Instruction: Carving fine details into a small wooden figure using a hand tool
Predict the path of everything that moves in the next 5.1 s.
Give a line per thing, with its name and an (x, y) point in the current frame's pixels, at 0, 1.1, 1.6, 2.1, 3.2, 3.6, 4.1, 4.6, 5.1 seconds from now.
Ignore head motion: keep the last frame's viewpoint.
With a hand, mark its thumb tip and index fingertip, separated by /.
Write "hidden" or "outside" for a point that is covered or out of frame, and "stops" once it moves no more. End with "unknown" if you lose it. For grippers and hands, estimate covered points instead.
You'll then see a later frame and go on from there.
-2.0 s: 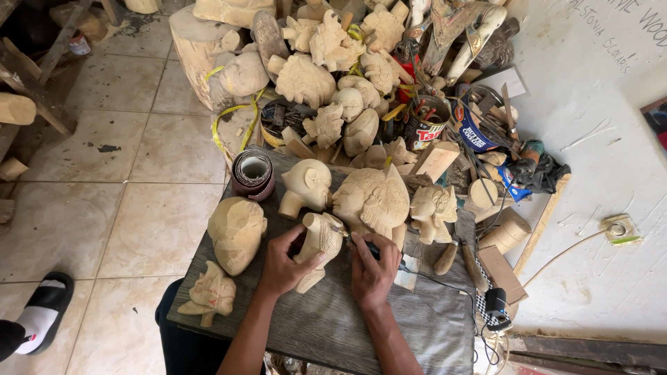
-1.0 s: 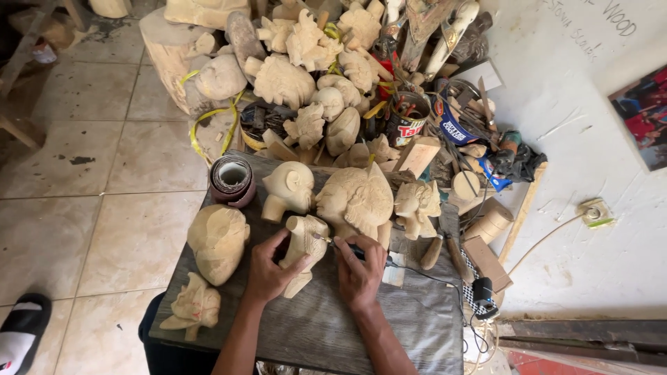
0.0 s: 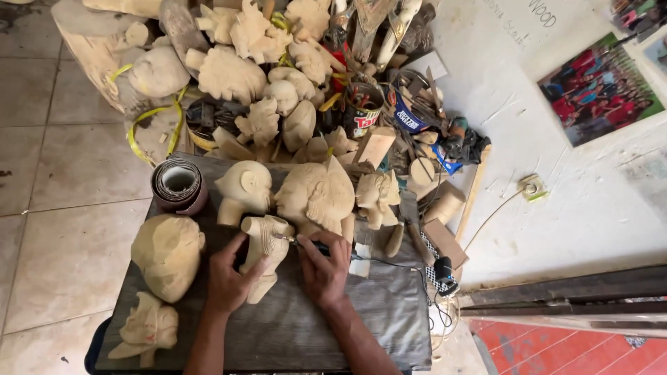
left hand: (267, 257)/(261, 235) (268, 260)/(254, 230) (267, 260)/(249, 227) (260, 260)/(244, 227) (278, 270)/(261, 234) (277, 267)/(263, 241) stops
right hand: (301, 244)/(300, 236) (306, 242)/(304, 235) (303, 249)/(299, 242) (299, 254)/(294, 248) (304, 249)/(301, 243) (305, 245)/(303, 240) stops

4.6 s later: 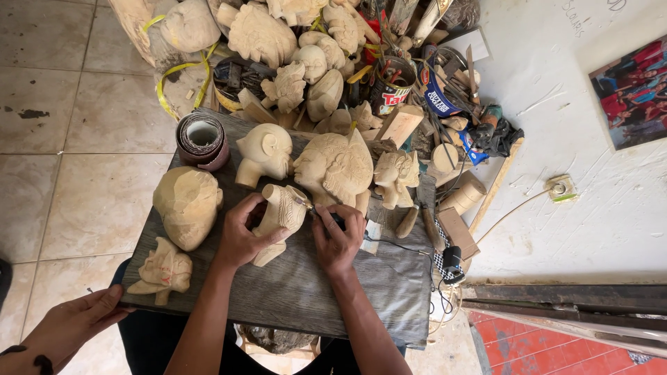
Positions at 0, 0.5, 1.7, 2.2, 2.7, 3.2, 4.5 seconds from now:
carved wooden torso figure: (280, 218) (281, 218) (282, 218) (283, 216) (277, 215) (275, 212) (293, 195)
dark corded rotary carving tool: (335, 219) (335, 218) (336, 217) (336, 214) (331, 215) (329, 213) (350, 193)
left hand: (288, 229)/(277, 202) (290, 229)/(278, 202) (290, 230)/(279, 202) (291, 228)/(280, 201) (287, 228)/(276, 200) (286, 226)/(274, 196) (296, 206)/(286, 170)
right hand: (319, 213)/(317, 206) (319, 212)/(318, 206) (320, 213)/(319, 206) (320, 210)/(319, 203) (315, 211)/(314, 204) (316, 207)/(314, 202) (335, 186)/(335, 174)

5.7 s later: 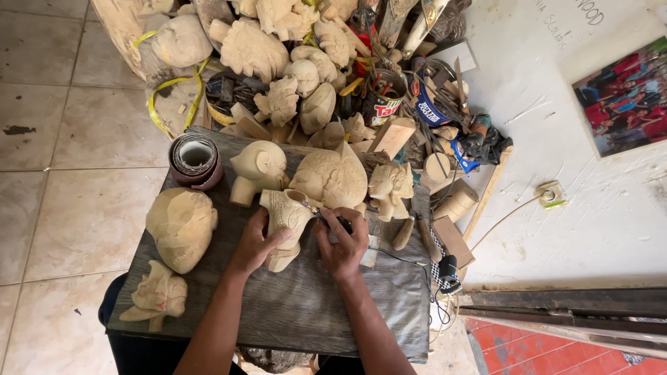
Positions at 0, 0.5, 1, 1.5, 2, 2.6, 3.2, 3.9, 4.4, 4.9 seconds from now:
carved wooden torso figure: (285, 222) (284, 218) (286, 221) (283, 221) (284, 219) (285, 220) (294, 210) (308, 186) (310, 181) (301, 190)
dark corded rotary carving tool: (339, 222) (336, 219) (338, 219) (334, 223) (335, 222) (335, 220) (337, 209) (339, 192) (340, 189) (341, 195)
left hand: (293, 232)/(289, 211) (293, 227)/(285, 205) (296, 228)/(290, 208) (286, 223)/(286, 202) (291, 223)/(288, 199) (294, 223)/(289, 201) (303, 212)/(296, 197) (315, 186)/(309, 171) (318, 181)/(311, 168) (311, 194)/(299, 176)
right hand: (322, 217)/(323, 209) (321, 216)/(322, 205) (322, 215)/(322, 205) (319, 221)/(319, 212) (321, 220)/(320, 210) (322, 218)/(319, 207) (327, 204)/(325, 195) (335, 187)/(336, 173) stops

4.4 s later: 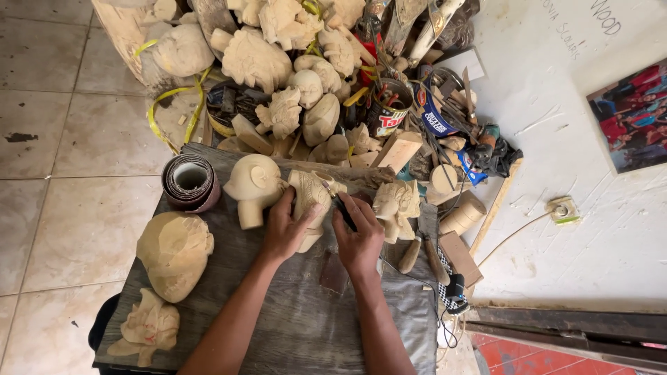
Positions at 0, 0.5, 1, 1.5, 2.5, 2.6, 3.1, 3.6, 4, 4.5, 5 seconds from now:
carved wooden torso figure: (312, 203) (303, 211) stops
dark corded rotary carving tool: (344, 213) (345, 218) (338, 223) (340, 226) (339, 224) (339, 225) (340, 229) (336, 233) (332, 235) (338, 235) (338, 239)
left hand: (320, 204)/(313, 188) (312, 216)/(301, 197) (310, 221)/(294, 192) (309, 224)/(294, 192) (302, 219)/(295, 195) (309, 225)/(297, 194) (312, 225)/(288, 194) (310, 224)/(288, 192) (311, 225)/(290, 193) stops
right hand: (338, 208)/(341, 189) (337, 210)/(339, 193) (329, 222)/(330, 203) (332, 226)/(334, 207) (333, 236)/(338, 219) (333, 233)/(338, 213) (332, 236)/(339, 217) (329, 242)/(335, 225) (322, 244)/(327, 228) (330, 241)/(334, 225) (328, 244)/(331, 227)

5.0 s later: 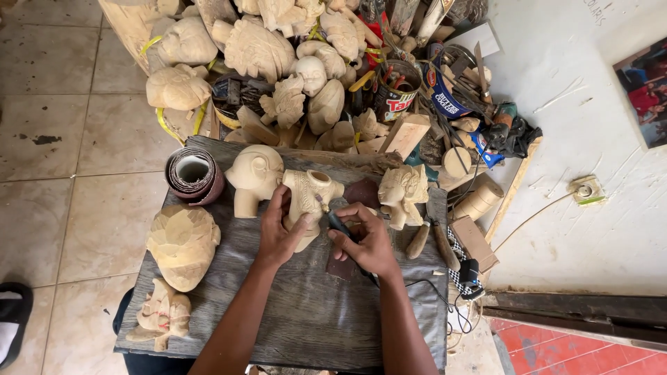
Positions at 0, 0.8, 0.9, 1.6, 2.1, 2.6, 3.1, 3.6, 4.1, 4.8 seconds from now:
right hand: (331, 233)/(334, 216) (341, 221)/(340, 208) (341, 221)/(340, 209) (339, 222)/(340, 210) (337, 226)/(338, 214) (337, 223)/(339, 211) (328, 235)/(331, 221) stops

